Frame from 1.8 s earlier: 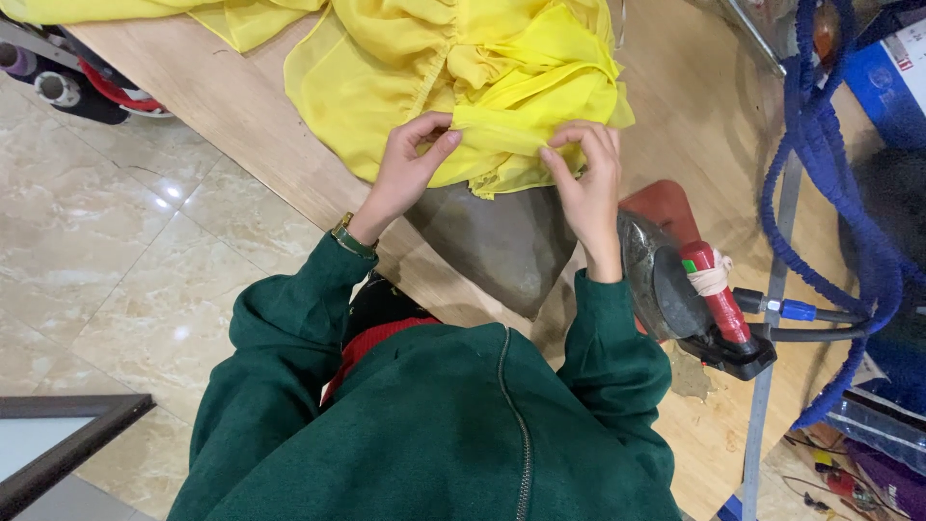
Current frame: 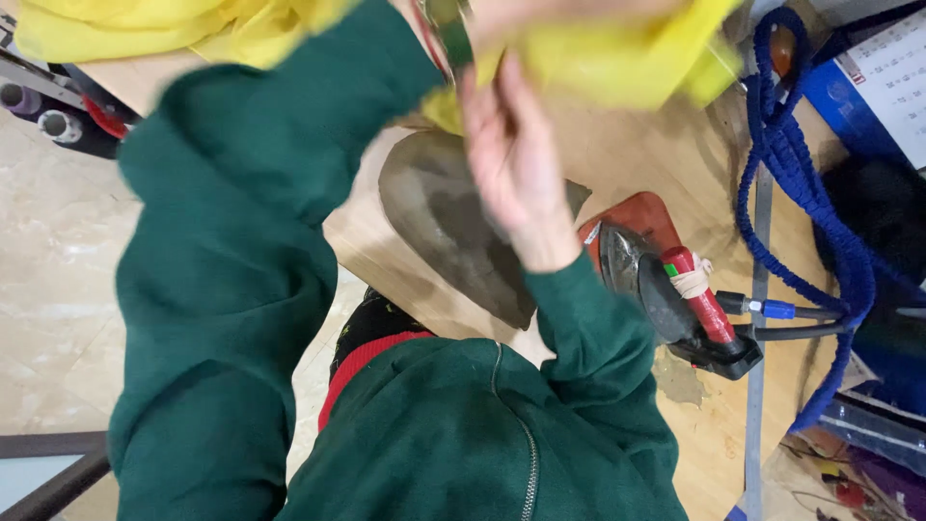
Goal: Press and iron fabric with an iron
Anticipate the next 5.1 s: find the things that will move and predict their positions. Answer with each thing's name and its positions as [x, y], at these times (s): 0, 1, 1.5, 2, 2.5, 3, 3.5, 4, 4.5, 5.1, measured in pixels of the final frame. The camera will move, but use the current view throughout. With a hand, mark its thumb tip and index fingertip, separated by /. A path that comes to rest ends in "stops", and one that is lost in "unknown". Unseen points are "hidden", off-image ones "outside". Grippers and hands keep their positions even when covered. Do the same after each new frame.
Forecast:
yellow sheer garment: [564, 51] [489, 104] [480, 110] stops
left hand: [590, 108]/[615, 90] [455, 201]/[474, 169] [456, 210]/[461, 187] [485, 229]/[480, 216] [478, 229]/[480, 210] [471, 217]/[467, 213] [470, 210]/[464, 211] [471, 209]/[467, 208] [454, 217]/[449, 215] [456, 215]/[447, 210]
right hand: [510, 75]/[509, 57] [571, 196]/[554, 176] [558, 222]/[547, 208] [535, 227]/[536, 215] [540, 214]/[539, 210] [542, 213]/[544, 207] [556, 220]/[552, 213] [524, 225]/[534, 212] [500, 231]/[503, 225] [493, 222]/[500, 218]

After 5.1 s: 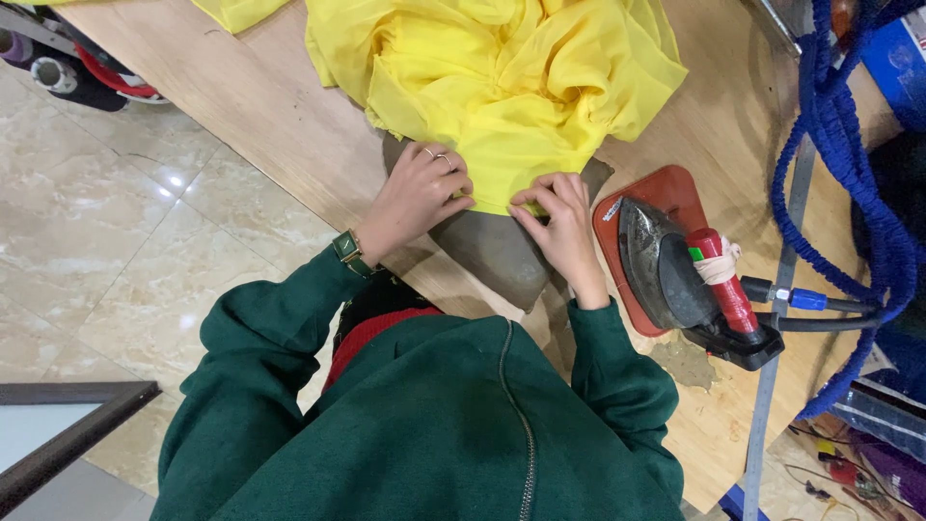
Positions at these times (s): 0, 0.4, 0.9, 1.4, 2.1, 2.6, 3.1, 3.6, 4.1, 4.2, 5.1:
right hand: [512, 209]/[520, 205] [515, 202]/[523, 203] [515, 199]/[521, 201] [489, 209]/[496, 200] [481, 190]/[487, 194] [477, 196]/[485, 196] [480, 193]/[488, 197] [532, 192]/[529, 186] [541, 214]/[543, 205] [539, 214]/[541, 204] [523, 209]/[529, 205]

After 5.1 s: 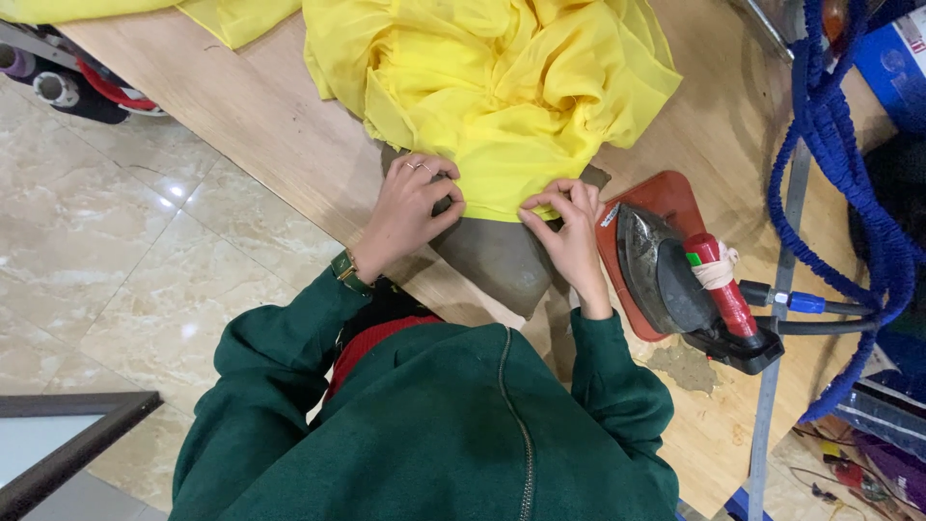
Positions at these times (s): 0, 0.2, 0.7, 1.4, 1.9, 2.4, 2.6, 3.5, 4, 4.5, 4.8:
left hand: [459, 203]/[451, 204] [460, 198]/[454, 200] [460, 198]/[454, 200] [459, 204]/[452, 205] [458, 204]/[450, 205] [460, 202]/[450, 204] [462, 202]/[463, 202] [486, 195]/[469, 195] [491, 212]/[481, 202] [481, 201]/[475, 201] [481, 196]/[475, 197]
right hand: [521, 214]/[527, 210] [544, 210]/[539, 203] [525, 221]/[531, 210] [519, 211]/[524, 209] [511, 217]/[520, 213] [514, 210]/[531, 218] [520, 213]/[539, 212] [552, 220]/[564, 203] [560, 214]/[563, 207] [566, 209]/[565, 200] [567, 208]/[568, 201]

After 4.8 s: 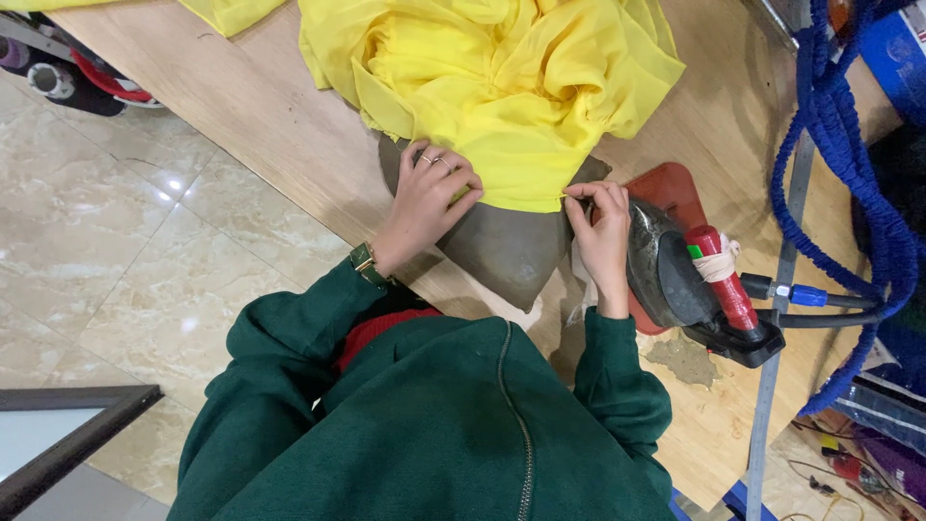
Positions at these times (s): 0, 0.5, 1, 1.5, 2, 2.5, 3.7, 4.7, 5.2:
yellow sheer garment: [495, 81] [494, 79] [493, 76] [496, 73] [495, 73] [495, 70] [515, 40] [498, 86] [498, 79]
left hand: [481, 189]/[475, 190] [482, 158]/[481, 158] [479, 154]/[480, 154] [466, 158]/[478, 162] [474, 164]/[474, 152] [477, 164]/[477, 149] unknown
right hand: [568, 202]/[569, 194] [574, 192]/[573, 185] [580, 181]/[584, 170] [574, 183]/[574, 174] [565, 181]/[579, 169] [565, 179]/[577, 170] [679, 60]/[680, 59] [563, 224]/[558, 223] [581, 203]/[585, 197]

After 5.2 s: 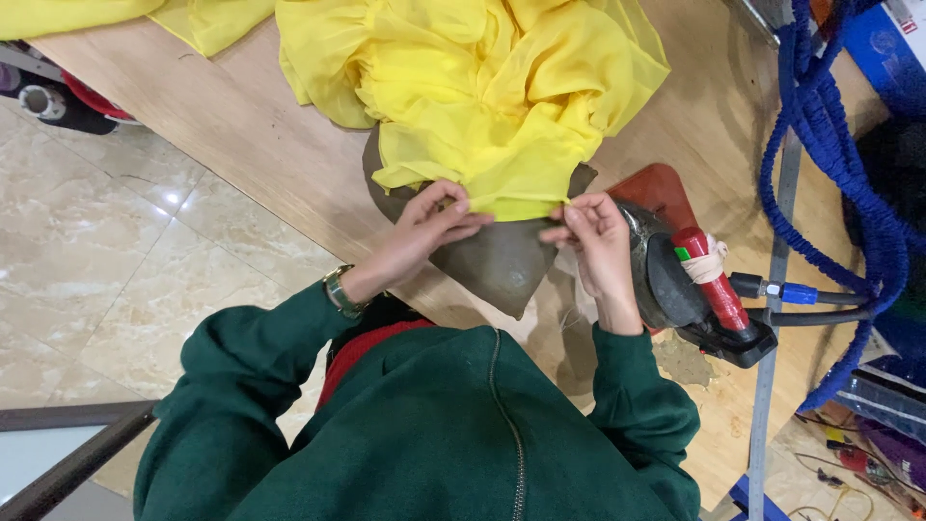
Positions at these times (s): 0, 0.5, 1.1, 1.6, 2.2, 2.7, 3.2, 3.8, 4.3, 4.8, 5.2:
yellow sheer garment: [477, 90] [475, 57] [476, 74] [476, 78] [477, 74] [479, 78] [478, 79] stops
steam iron with red handle: [687, 279] [687, 279] [687, 279] [687, 279] [687, 279] [673, 271] [638, 271] [632, 265] [622, 265] [607, 263] [603, 262]
left hand: [464, 204]/[468, 204] [467, 122]/[515, 115] [473, 203]/[459, 198] [502, 189]/[513, 184] [491, 192]/[540, 197] [495, 205]/[550, 198] [484, 198]/[541, 203] [487, 199]/[543, 203] [504, 205]/[515, 203] [487, 211]/[503, 207] [483, 211]/[499, 207]
right hand: [567, 209]/[571, 203] [585, 169]/[582, 170] [565, 193]/[565, 187] [559, 187]/[573, 185] [562, 187]/[579, 177] [676, 251]/[692, 225] [635, 262]/[654, 226] [624, 250]/[645, 213] [617, 252]/[636, 219] [601, 252]/[619, 226] [596, 252]/[615, 224]

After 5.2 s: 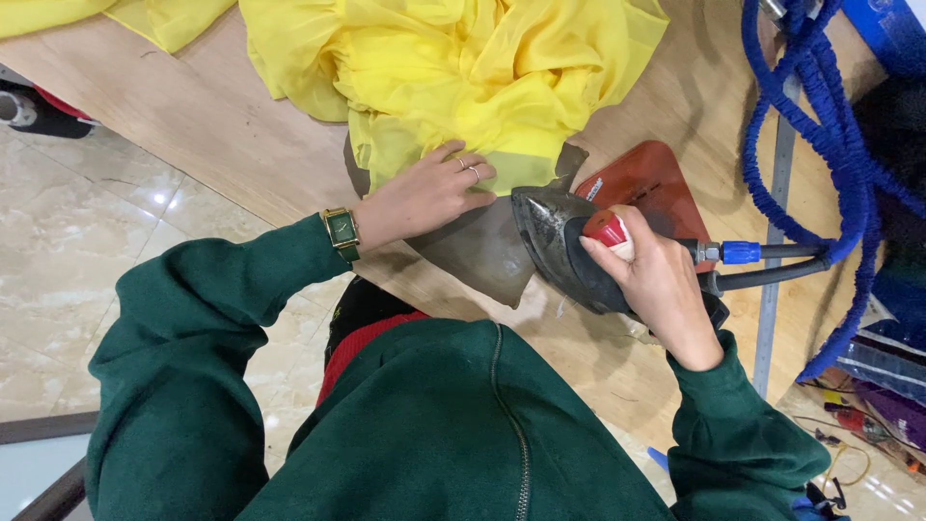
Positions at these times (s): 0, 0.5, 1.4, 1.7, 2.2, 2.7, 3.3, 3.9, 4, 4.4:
steam iron with red handle: [593, 253] [616, 256] [646, 233] [675, 244] stops
right hand: [585, 243]/[604, 214] [609, 240]/[630, 215] [647, 197]/[693, 178] [510, 188]/[513, 183] [512, 186]/[520, 181] [555, 157]/[561, 157] [518, 182]/[525, 179] [576, 156]/[584, 161] [583, 157]/[592, 159] [539, 182]/[545, 167]

